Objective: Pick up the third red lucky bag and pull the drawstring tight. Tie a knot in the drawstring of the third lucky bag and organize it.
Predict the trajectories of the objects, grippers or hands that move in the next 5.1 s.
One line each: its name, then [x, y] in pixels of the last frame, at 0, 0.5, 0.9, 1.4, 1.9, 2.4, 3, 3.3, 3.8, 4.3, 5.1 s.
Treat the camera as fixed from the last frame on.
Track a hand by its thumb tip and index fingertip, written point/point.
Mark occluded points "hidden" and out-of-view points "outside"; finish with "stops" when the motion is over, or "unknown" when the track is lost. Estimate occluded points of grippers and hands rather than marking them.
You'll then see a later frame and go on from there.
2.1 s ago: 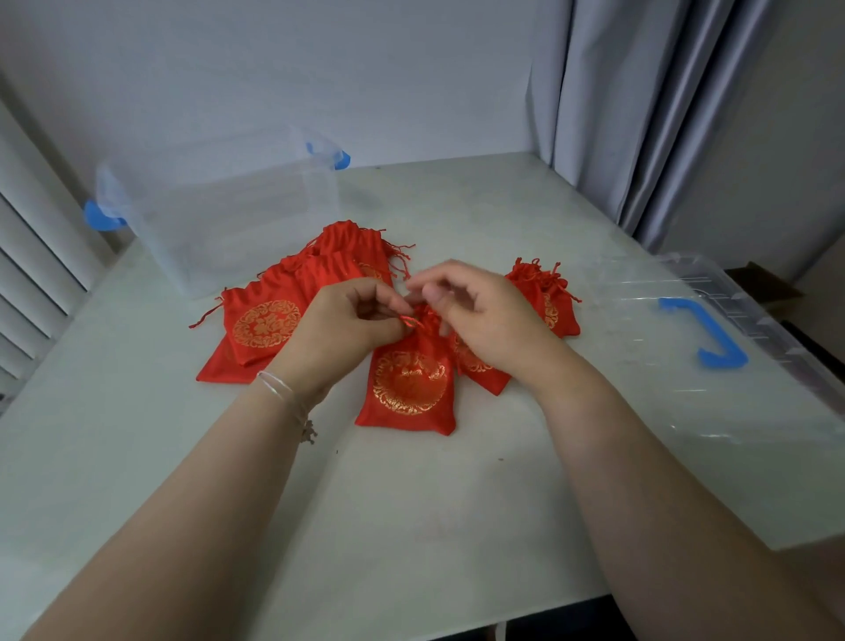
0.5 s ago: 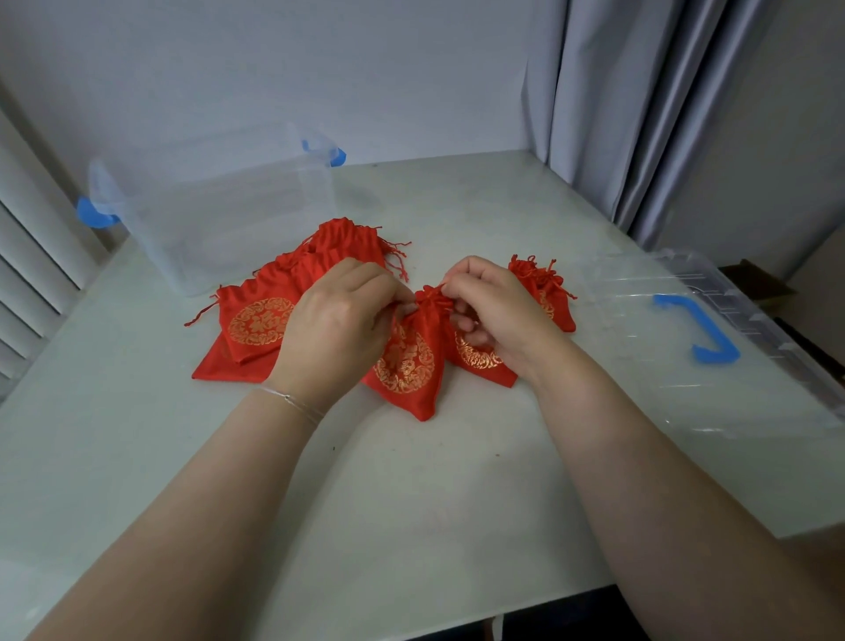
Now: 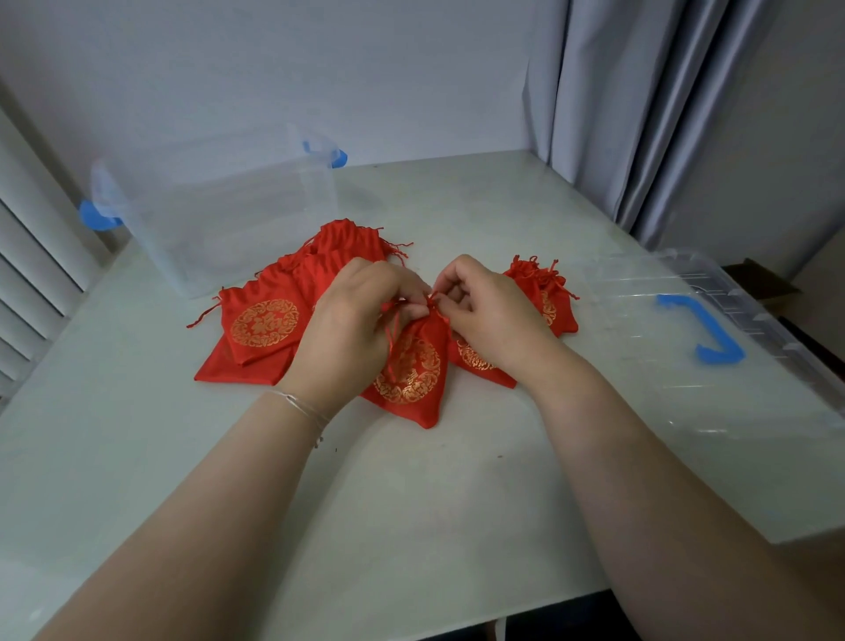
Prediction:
red drawstring lucky bag with gold emblem: [411, 366] [391, 378] [396, 380] [396, 374] [399, 364] [401, 374] [399, 371] [399, 375] [401, 362] [430, 330] [464, 363]
red drawstring lucky bag with gold emblem: [264, 319] [264, 319] [264, 319] [264, 319] [264, 319] [264, 319] [264, 319] [264, 319] [264, 319] [264, 319] [398, 252]
left hand: [421, 301]/[416, 306] [395, 301]/[390, 318] [409, 334]/[411, 321] [402, 303]/[405, 299] [399, 305]/[400, 297] [406, 310]/[404, 304] [400, 297]/[414, 284] [406, 302]/[417, 287] [392, 291]/[398, 293] [376, 272]/[380, 277] [371, 293]/[393, 252]
right hand: [435, 299]/[435, 294] [402, 315]/[400, 312] [407, 311]/[396, 310] [411, 304]/[410, 307] [428, 277]/[412, 274] [411, 307]/[411, 308] [417, 293]/[415, 306] [419, 310]/[412, 307] [432, 295]/[432, 297] [417, 287]/[434, 240] [417, 256]/[398, 285]

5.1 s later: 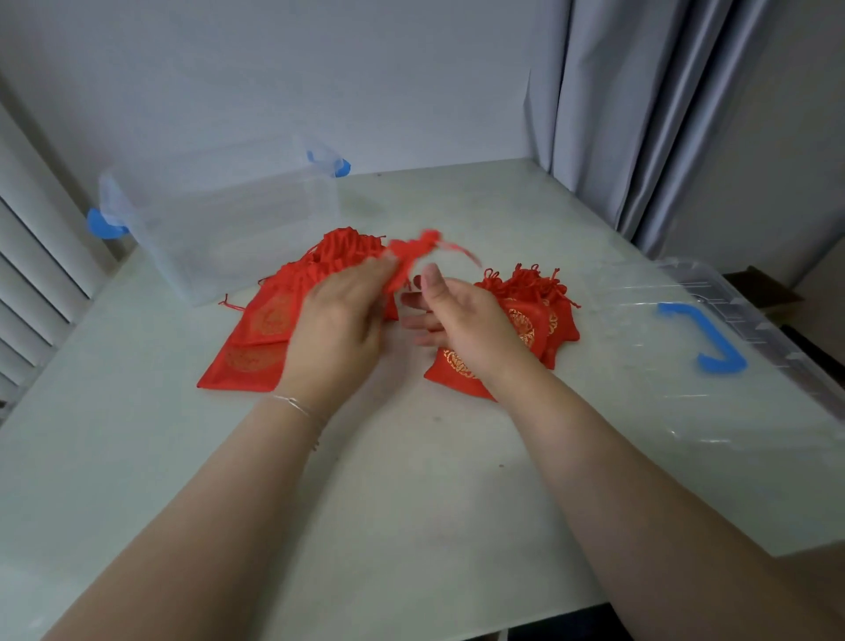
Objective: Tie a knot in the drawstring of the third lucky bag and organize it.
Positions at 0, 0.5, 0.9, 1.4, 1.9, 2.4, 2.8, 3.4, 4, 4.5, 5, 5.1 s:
red drawstring lucky bag with gold emblem: [400, 262] [393, 348] [412, 348] [434, 340] [376, 362] [387, 392] [388, 419] [435, 414] [426, 386] [420, 369] [436, 395] [417, 398]
left hand: [373, 302]/[396, 261] [361, 267]/[346, 330] [370, 278]/[379, 292] [344, 293]/[357, 304] [317, 279]/[335, 305] [342, 254]/[358, 279] [409, 309]/[409, 336] [423, 320]/[426, 335] [412, 309]/[420, 315] [395, 302]/[401, 299] [401, 337]/[405, 324] [390, 336]/[408, 325]
right hand: [419, 266]/[400, 294] [410, 302]/[403, 295] [442, 253]/[447, 302] [495, 238]/[467, 261] [418, 283]/[431, 313] [432, 289]/[436, 321] [406, 295]/[397, 293] [419, 280]/[423, 266] [433, 269]/[434, 254] [434, 279]/[435, 241] [422, 327]/[410, 322] [420, 333]/[419, 334]

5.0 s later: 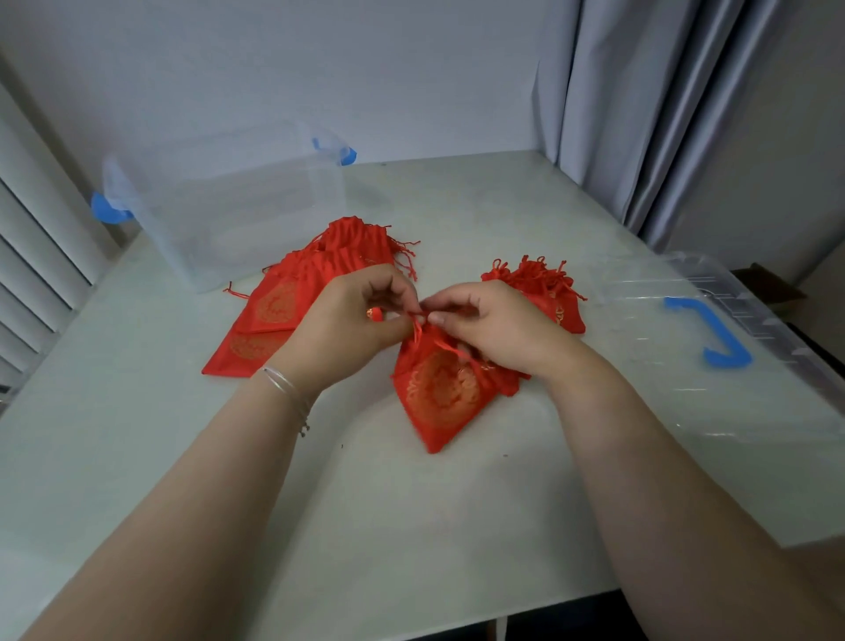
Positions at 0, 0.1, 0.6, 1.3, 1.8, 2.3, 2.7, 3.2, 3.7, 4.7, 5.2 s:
red drawstring lucky bag with gold emblem: [442, 385] [423, 387] [424, 378] [415, 376] [416, 360] [436, 360] [433, 366] [441, 379] [381, 405] [406, 398] [398, 376]
left hand: [407, 326]/[411, 313] [396, 325]/[414, 314] [408, 307]/[424, 301] [412, 288]/[414, 294] [409, 286]/[403, 294] [425, 297]/[411, 296] [428, 298]/[413, 296] [431, 290]/[428, 298] [411, 300]/[390, 314] [415, 330]/[415, 323] [398, 296]/[401, 293]
right hand: [428, 317]/[416, 312] [426, 323]/[425, 324] [432, 300]/[424, 288] [431, 294]/[430, 307] [445, 293]/[444, 303] [436, 283]/[433, 292] [428, 287]/[425, 286] [432, 296]/[436, 304] [397, 325]/[408, 325] [416, 300]/[396, 294] [419, 288]/[435, 312]

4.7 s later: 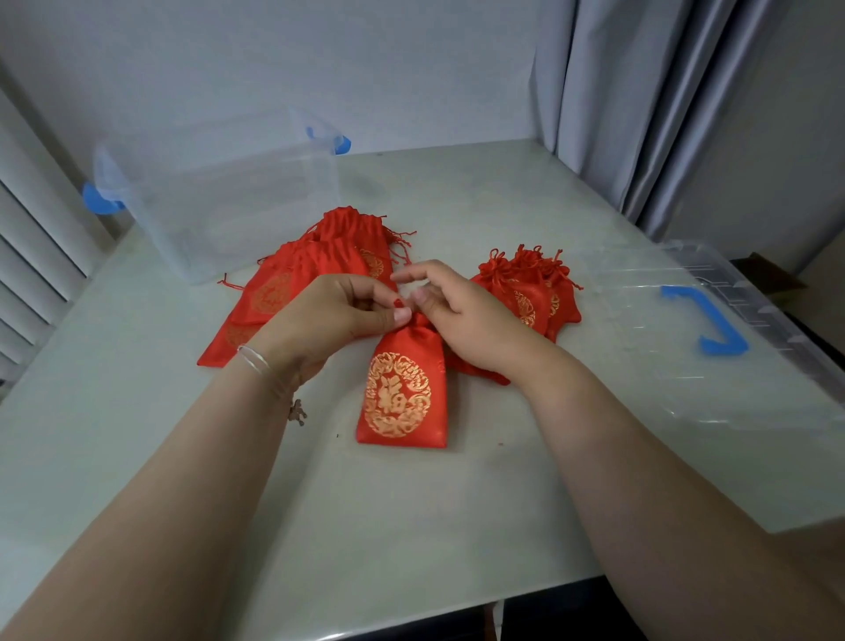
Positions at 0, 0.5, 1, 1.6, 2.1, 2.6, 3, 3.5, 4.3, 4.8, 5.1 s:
red drawstring lucky bag with gold emblem: [401, 387] [394, 364] [425, 369] [423, 361] [423, 363] [408, 354] [383, 363] [368, 358] [394, 367] [460, 318] [463, 359]
red drawstring lucky bag with gold emblem: [325, 266] [325, 266] [325, 266] [325, 266] [325, 266] [325, 266] [325, 266] [325, 266] [325, 266] [325, 266] [333, 296]
left hand: [409, 319]/[409, 312] [392, 286]/[395, 282] [403, 304]/[404, 296] [411, 293]/[406, 287] [397, 297]/[403, 289] [393, 297]/[404, 286] [407, 302]/[416, 295] [408, 303]/[425, 291] [406, 285]/[410, 290] [334, 294]/[312, 284] [319, 287]/[288, 274]
right hand: [410, 289]/[391, 283] [413, 276]/[430, 301] [417, 290]/[394, 281] [405, 280]/[393, 302] [396, 284]/[400, 305] [420, 256]/[423, 299] [420, 315]/[412, 306] [422, 319]/[421, 313] [394, 320]/[409, 293] [481, 274]/[493, 220] [453, 257]/[458, 223]

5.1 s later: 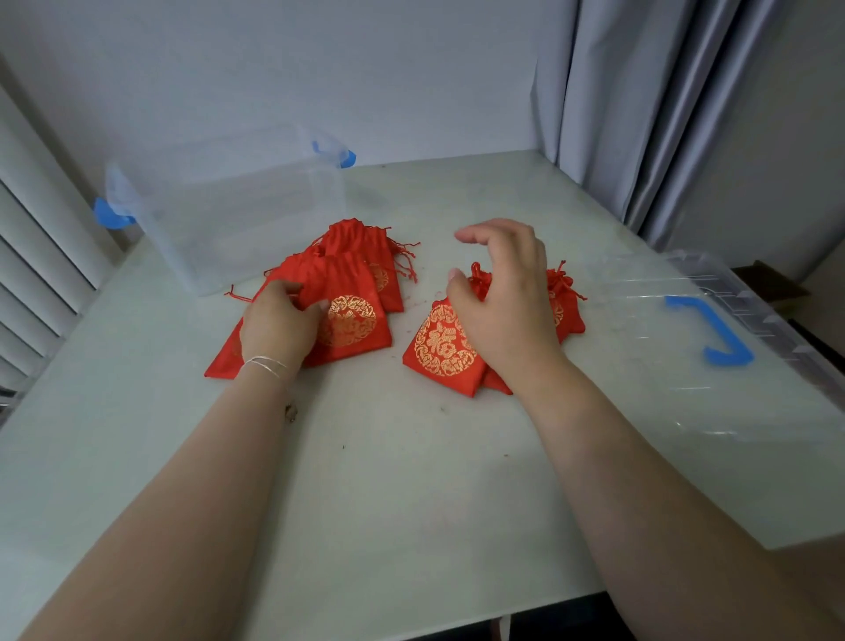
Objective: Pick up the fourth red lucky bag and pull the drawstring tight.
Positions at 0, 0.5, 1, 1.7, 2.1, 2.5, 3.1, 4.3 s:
red drawstring lucky bag with gold emblem: [343, 312] [390, 319] [382, 341] [397, 358] [418, 374] [410, 401] [432, 416] [432, 388]
left hand: [325, 298]/[295, 286] [387, 277]/[397, 257] [325, 256]/[341, 302] [331, 278]/[337, 313] [354, 245]/[382, 292] [409, 296]/[413, 306] [436, 334]/[432, 336] [409, 299]/[408, 304]
right hand: [458, 269]/[462, 236] [440, 261]/[442, 244] [445, 272]/[434, 266] [452, 245]/[450, 263] [420, 278]/[418, 275] [444, 255]/[421, 268] [426, 272]/[409, 264] [437, 274]/[440, 288]

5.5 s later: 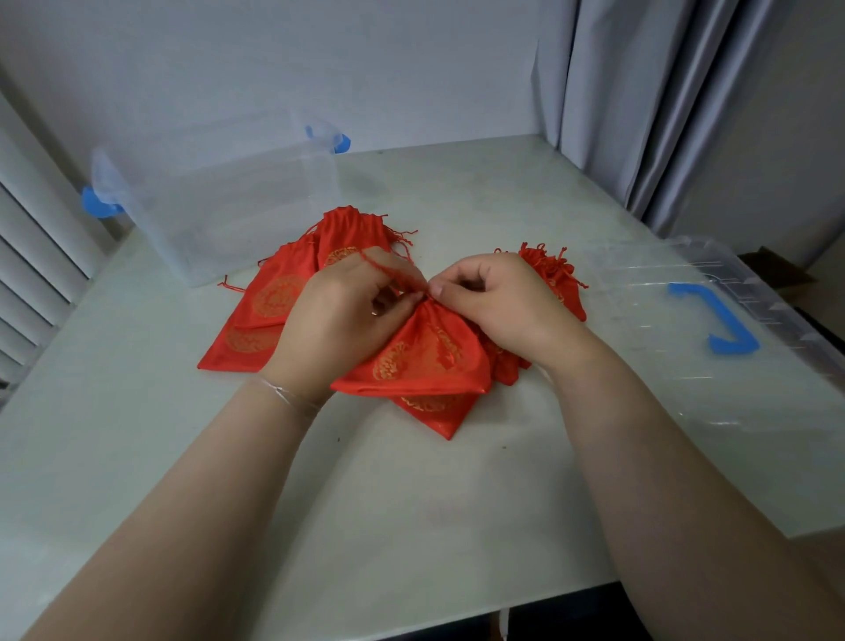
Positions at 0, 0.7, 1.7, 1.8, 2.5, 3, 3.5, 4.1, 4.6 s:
red drawstring lucky bag with gold emblem: [420, 355] [414, 385] [441, 359] [440, 360] [423, 388] [391, 397] [392, 391] [399, 370] [394, 371]
left hand: [420, 292]/[418, 284] [424, 292]/[425, 286] [423, 280]/[425, 283] [430, 283]/[426, 284] [415, 281]/[392, 265] [397, 292]/[404, 311] [410, 303]/[409, 303] [393, 284]/[399, 276] [404, 304]/[400, 292]
right hand: [427, 286]/[421, 296] [433, 309]/[415, 295] [455, 268]/[455, 270] [452, 271]/[450, 274] [419, 294]/[423, 289] [416, 292]/[404, 278] [402, 285]/[382, 270] [414, 279]/[416, 289] [413, 296]/[403, 291]

